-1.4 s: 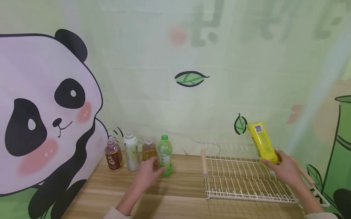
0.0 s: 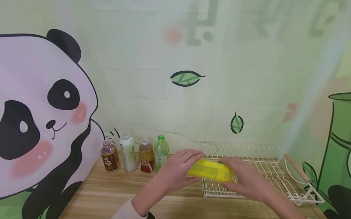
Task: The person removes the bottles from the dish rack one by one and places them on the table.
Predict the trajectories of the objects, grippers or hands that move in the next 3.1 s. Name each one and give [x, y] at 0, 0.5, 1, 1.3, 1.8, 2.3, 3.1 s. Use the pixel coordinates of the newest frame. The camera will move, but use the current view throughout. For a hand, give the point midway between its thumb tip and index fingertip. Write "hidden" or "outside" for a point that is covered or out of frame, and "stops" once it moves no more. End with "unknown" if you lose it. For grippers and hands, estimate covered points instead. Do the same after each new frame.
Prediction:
yellow drink bottle: [209, 170] [209, 170] [200, 156] [193, 152] [189, 157] [186, 161] [184, 158]
left hand: [199, 163] [198, 163] [190, 154] [186, 153] [186, 157] [183, 159] [180, 161]
right hand: [214, 167] [212, 167] [227, 151] [233, 160] [226, 179] [226, 184] [225, 185]

